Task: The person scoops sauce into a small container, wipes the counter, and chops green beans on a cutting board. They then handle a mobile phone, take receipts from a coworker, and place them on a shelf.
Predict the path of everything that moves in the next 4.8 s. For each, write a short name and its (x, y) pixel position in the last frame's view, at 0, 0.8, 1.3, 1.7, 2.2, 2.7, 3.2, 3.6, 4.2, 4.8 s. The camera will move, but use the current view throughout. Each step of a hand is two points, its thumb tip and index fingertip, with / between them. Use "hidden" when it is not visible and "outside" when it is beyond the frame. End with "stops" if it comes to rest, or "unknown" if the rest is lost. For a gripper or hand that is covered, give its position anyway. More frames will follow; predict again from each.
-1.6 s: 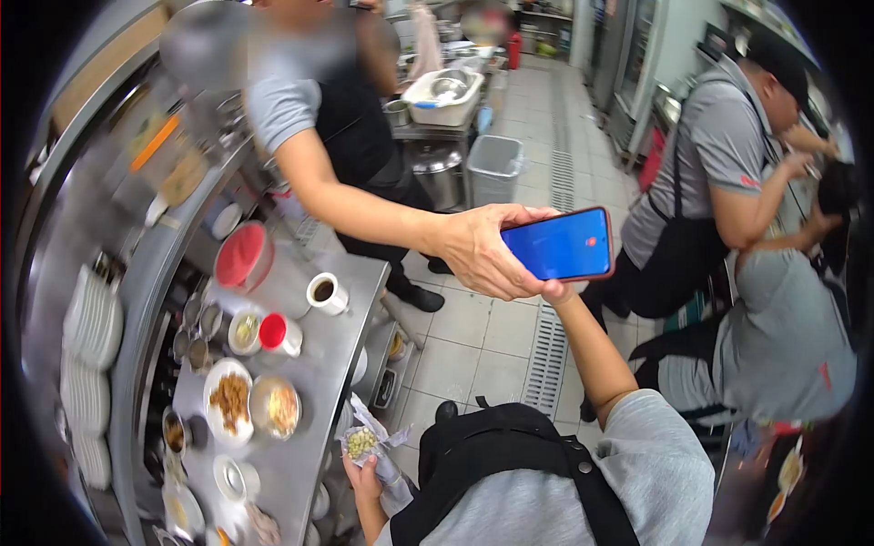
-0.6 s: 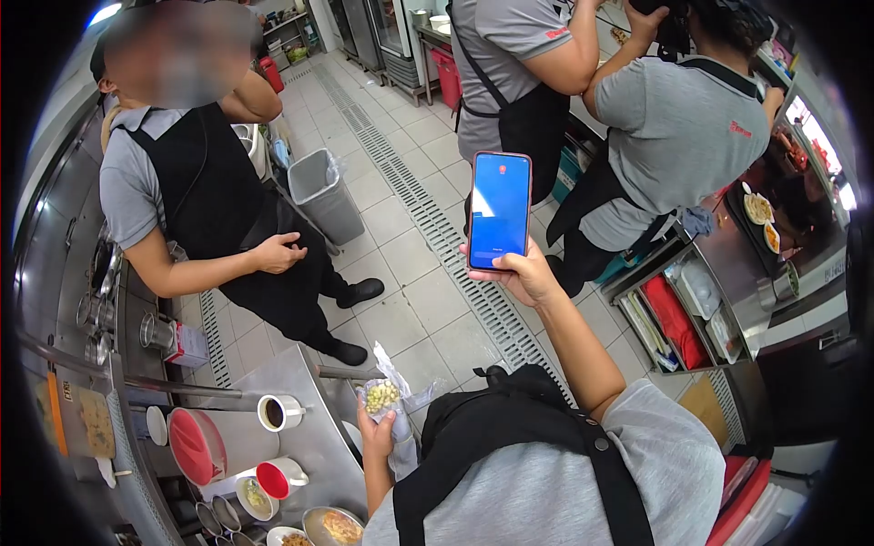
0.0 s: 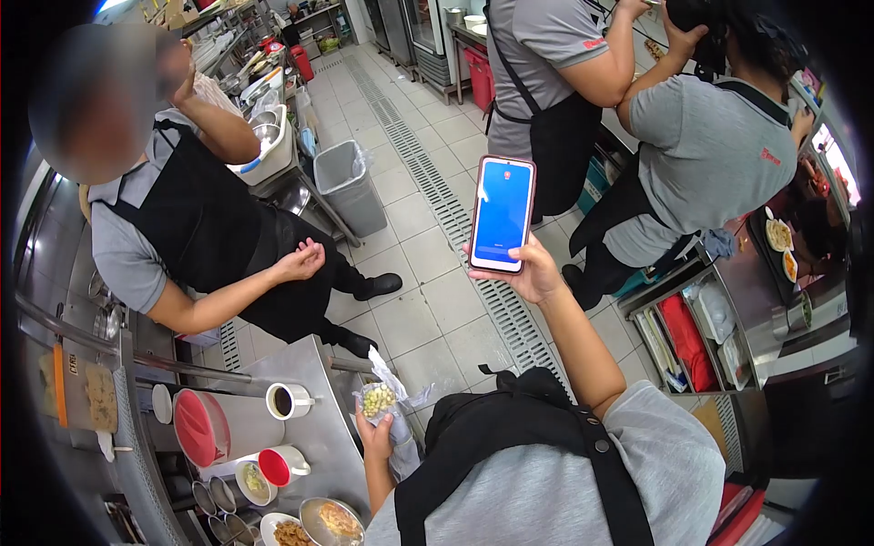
smartphone in red case: (501, 214) (503, 217) (411, 196) (387, 206) (371, 201) (337, 192) (205, 487) stops
paper-wrapped bundle of green beans: (385, 414) (370, 418) (338, 453) (342, 498) (345, 482) (356, 502) (350, 470) (338, 431) (382, 347) (517, 270)
white paper receipts: hidden hidden hidden hidden (581, 183) (581, 183) (581, 183) (581, 183) (502, 198) (309, 400)
left hand: (387, 416)/(363, 393) (372, 419)/(354, 401) (330, 459)/(308, 442) (330, 508)/(306, 494) (334, 496)/(311, 481) (343, 518)/(315, 506) (340, 485)/(313, 468) (328, 442)/(308, 416) (373, 363)/(342, 337) (520, 335)/(472, 289)
right hand: (511, 251)/(491, 219) (511, 218)/(497, 211) (418, 183)/(406, 188) (385, 201)/(375, 203) (403, 183)/(353, 194) (349, 187)/(323, 181) (377, 231)/(382, 222) (604, 213)/(588, 202) (507, 221)/(507, 209) (336, 385)/(327, 377)

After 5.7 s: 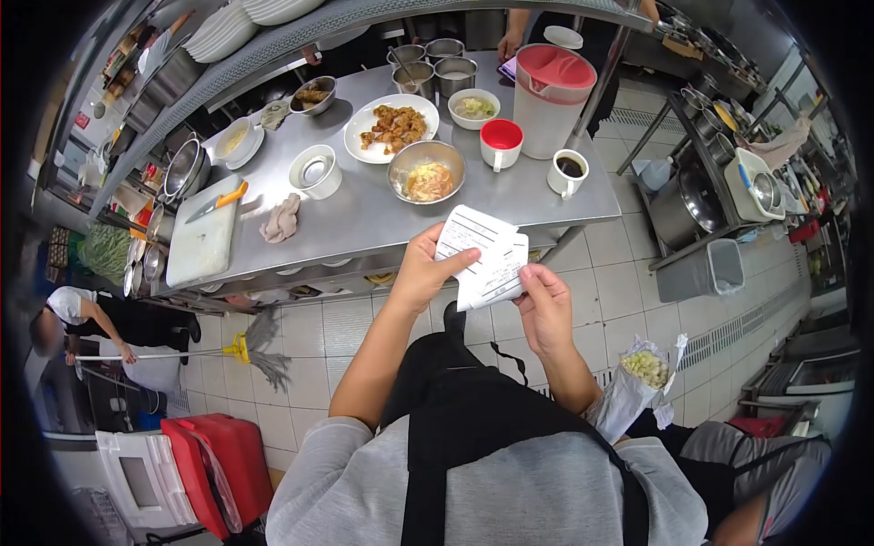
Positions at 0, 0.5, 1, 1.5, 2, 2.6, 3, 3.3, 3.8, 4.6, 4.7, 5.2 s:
white paper receipts: (482, 257) (432, 191) (332, 139) (355, 128) (456, 141) (547, 130) (536, 119) (523, 108) (461, 103) (453, 99) (451, 98) (408, 98)
left hand: (479, 255)/(477, 231) (432, 196)/(429, 182) (336, 150)/(340, 145) (352, 147)/(355, 141) (461, 170)/(449, 155) (455, 61)/(455, 66) (458, 61)/(459, 65) (425, 64)/(443, 70) (447, 145)/(437, 146) (421, 131)/(422, 122) (426, 125)/(429, 118) (377, 118)/(394, 110)
right hand: (528, 271)/(517, 266) (491, 198)/(487, 205) (443, 157)/(434, 153) (453, 152)/(444, 147) (471, 155)/(468, 147) (560, 152)/(558, 150) (551, 141)/(550, 139) (537, 129)/(536, 123) (490, 113)/(479, 110) (471, 129)/(478, 120) (471, 125)/(476, 117) (482, 112)/(486, 87)

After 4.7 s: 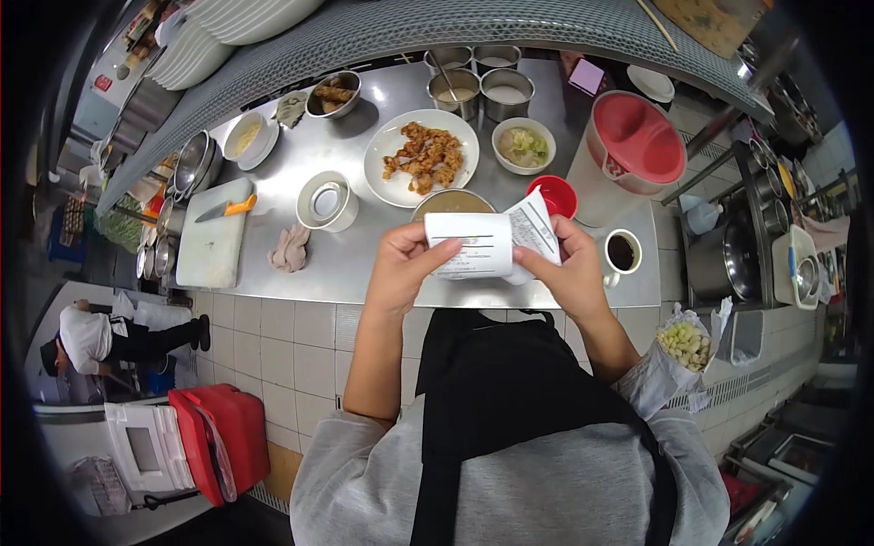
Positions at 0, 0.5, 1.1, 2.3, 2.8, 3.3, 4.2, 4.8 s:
white paper receipts: (492, 243) (431, 219) (401, 210) (470, 228) (476, 235) (505, 255) (768, 429) (809, 400)
white paper receipt: hidden (527, 214) (560, 194) (419, 216) (85, 71) hidden hidden hidden
left hand: (453, 243)/(459, 226) (387, 217)/(412, 202) (365, 214)/(382, 196) (394, 212)/(401, 204) unknown
right hand: (516, 252)/(525, 234) (533, 242)/(548, 195) (580, 213)/(594, 191) (490, 217)/(471, 202) (492, 234)/(489, 225) (520, 257)/(518, 247) (764, 438)/(761, 443) (807, 405)/(803, 414)

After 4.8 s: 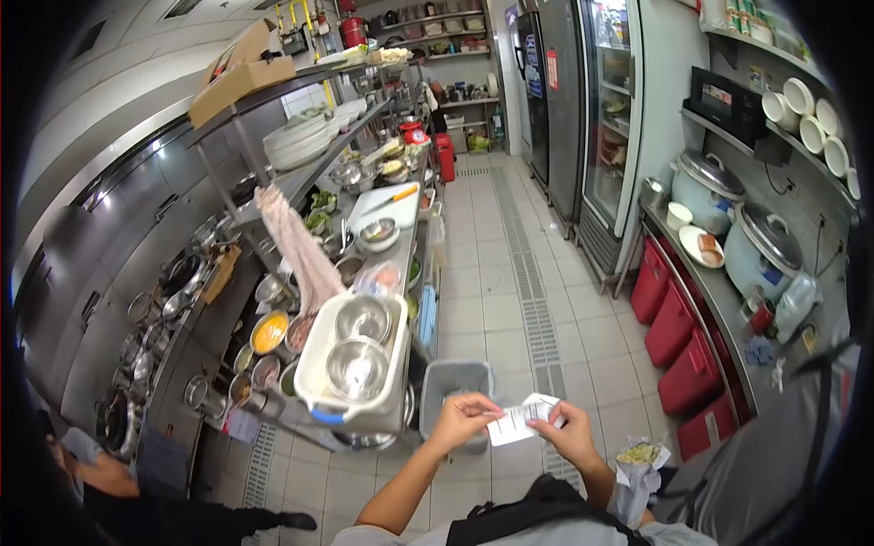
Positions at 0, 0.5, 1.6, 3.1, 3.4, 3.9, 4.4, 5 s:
white paper receipts: (523, 420) (508, 263) (461, 145) (430, 125) (428, 128) (429, 131) (435, 138) (528, 163)
left hand: (497, 415)/(497, 410) (501, 269)/(499, 268) (349, 92)/(338, 99) (351, 83)/(349, 88) (344, 84)/(343, 87) (340, 76)/(334, 82) (421, 131)/(419, 136) (532, 162)/(536, 162)
right hand: (532, 423)/(550, 427) (516, 257)/(515, 258) (464, 143)/(462, 143) (430, 123)/(431, 126) (428, 126)/(429, 129) (429, 129)/(430, 132) (440, 138)/(434, 137) (519, 164)/(517, 165)

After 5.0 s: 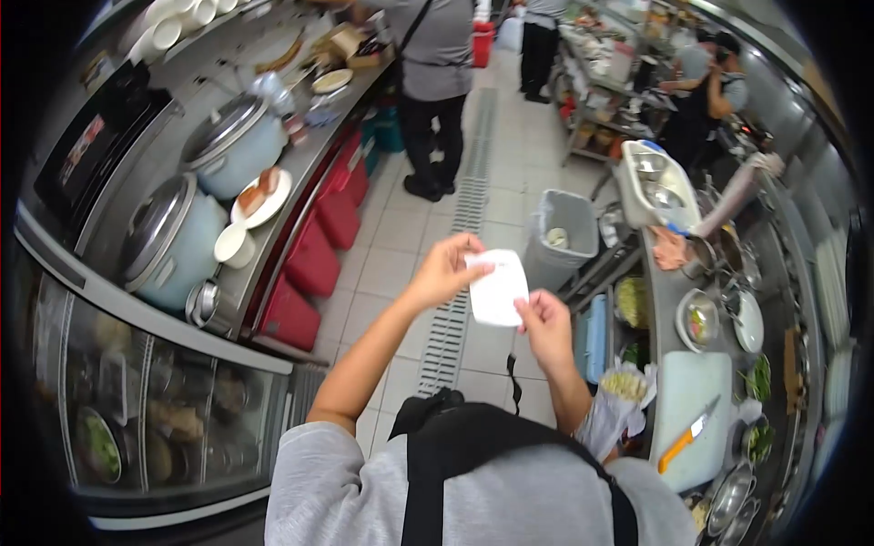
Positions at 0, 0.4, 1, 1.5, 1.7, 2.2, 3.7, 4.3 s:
paper-wrapped bundle of green beans: (616, 405) (616, 405) (616, 405) (616, 405) (616, 405) (616, 405) (616, 405) (433, 85)
white paper receipts: (497, 287) (443, 180) (400, 118) (343, 42) (329, 26) outside hidden hidden
left hand: (490, 271)/(485, 261) (429, 170)/(425, 165) (392, 116)/(393, 120) (341, 42)/(341, 52) (329, 26)/(328, 35) outside/(309, 6) (410, 58)/(411, 68) (423, 79)/(427, 86)
right hand: (517, 302)/(521, 311) (461, 180)/(461, 182) (405, 111)/(402, 112) (406, 54)/(404, 55) (416, 41)/(413, 42) outside (389, 97)/(393, 100) (426, 88)/(420, 102)

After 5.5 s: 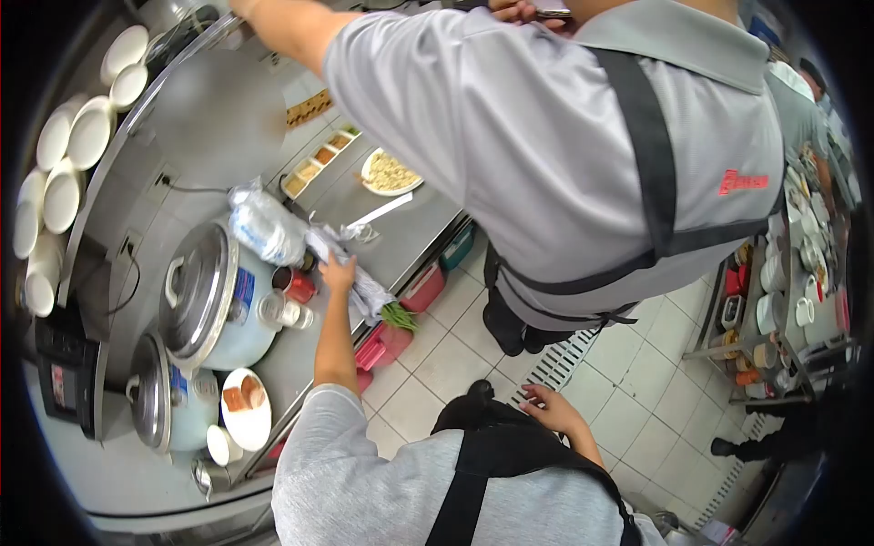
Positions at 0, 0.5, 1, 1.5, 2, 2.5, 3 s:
left hand: (357, 263)/(329, 252) (381, 285)/(359, 279) (599, 317)/(586, 314) (652, 204)/(644, 206) (655, 173)/(653, 179) (703, 30)/(703, 30) (721, 9)/(720, 3)
right hand: (522, 407)/(526, 389) (642, 410)/(645, 403) (707, 286)/(703, 282) (740, 316)/(739, 317) (715, 177)/(717, 182) (715, 126)/(716, 131) (722, 108)/(722, 112)

